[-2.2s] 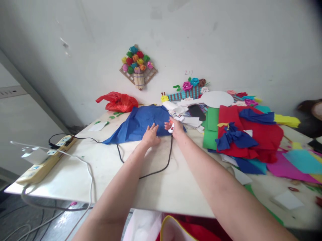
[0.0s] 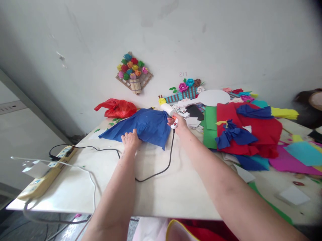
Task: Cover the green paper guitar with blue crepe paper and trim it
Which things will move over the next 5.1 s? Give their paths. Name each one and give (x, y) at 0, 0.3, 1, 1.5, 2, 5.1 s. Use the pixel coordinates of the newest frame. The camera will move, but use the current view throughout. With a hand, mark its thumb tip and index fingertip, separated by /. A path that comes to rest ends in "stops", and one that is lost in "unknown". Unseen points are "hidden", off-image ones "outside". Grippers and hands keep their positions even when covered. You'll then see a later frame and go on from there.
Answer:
green paper guitar with blue crepe paper: (141, 127) (141, 128) (120, 74) (116, 103) (114, 87) (153, 123)
white hot glue gun: (170, 112) (170, 113) (170, 113) (163, 122) (155, 130) (113, 137)
left hand: (138, 138)/(135, 131) (132, 135)/(130, 126) (115, 116)/(120, 113) (119, 117)/(121, 115) (118, 101)/(122, 101) (156, 130)/(155, 127)
right hand: (173, 113)/(173, 116) (174, 114)/(174, 116) (171, 117)/(172, 119) (161, 129)/(162, 127) (161, 134)/(160, 131) (168, 123)/(169, 119)

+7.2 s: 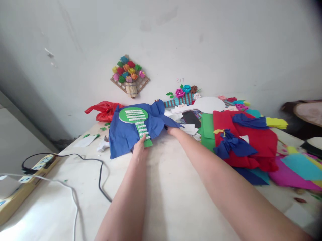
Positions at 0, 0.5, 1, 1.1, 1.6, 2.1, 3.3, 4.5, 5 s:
green paper guitar with blue crepe paper: (137, 124) (138, 124) (138, 124) (137, 124) (134, 121) (132, 121) (131, 124) stops
black-handled scissors: hidden hidden (167, 133) (166, 134) (175, 145) (167, 143) (155, 141) (160, 142) (161, 143)

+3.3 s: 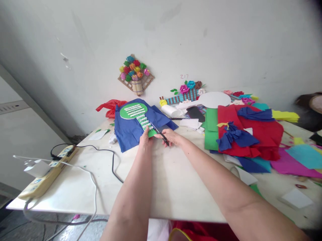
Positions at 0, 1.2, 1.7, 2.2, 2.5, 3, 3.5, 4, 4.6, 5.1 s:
black-handled scissors: (160, 134) (165, 134) (165, 135) (166, 135) (167, 136) (167, 136) (165, 135) (163, 134) stops
right hand: (153, 134)/(160, 137) (158, 129)/(163, 136) (160, 130)/(163, 139) (158, 137)/(166, 138) (160, 139)/(167, 139) (160, 140)/(167, 139) (158, 137)/(165, 138) (156, 133)/(162, 137) stops

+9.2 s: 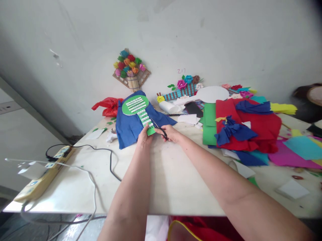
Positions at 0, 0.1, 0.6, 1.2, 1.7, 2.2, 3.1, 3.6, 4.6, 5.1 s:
green paper guitar with blue crepe paper: (139, 114) (139, 114) (141, 113) (141, 113) (140, 113) (140, 113) (144, 112) stops
left hand: (149, 124)/(148, 121) (149, 124)/(149, 122) (151, 124)/(150, 123) (151, 124)/(150, 122) (150, 124)/(150, 122) (150, 124)/(150, 122) (153, 125)/(152, 124) stops
right hand: (152, 128)/(160, 133) (153, 127)/(160, 133) (153, 126)/(160, 132) (153, 128)/(160, 132) (152, 131)/(160, 128) (152, 132)/(155, 125) (155, 124)/(160, 131) stops

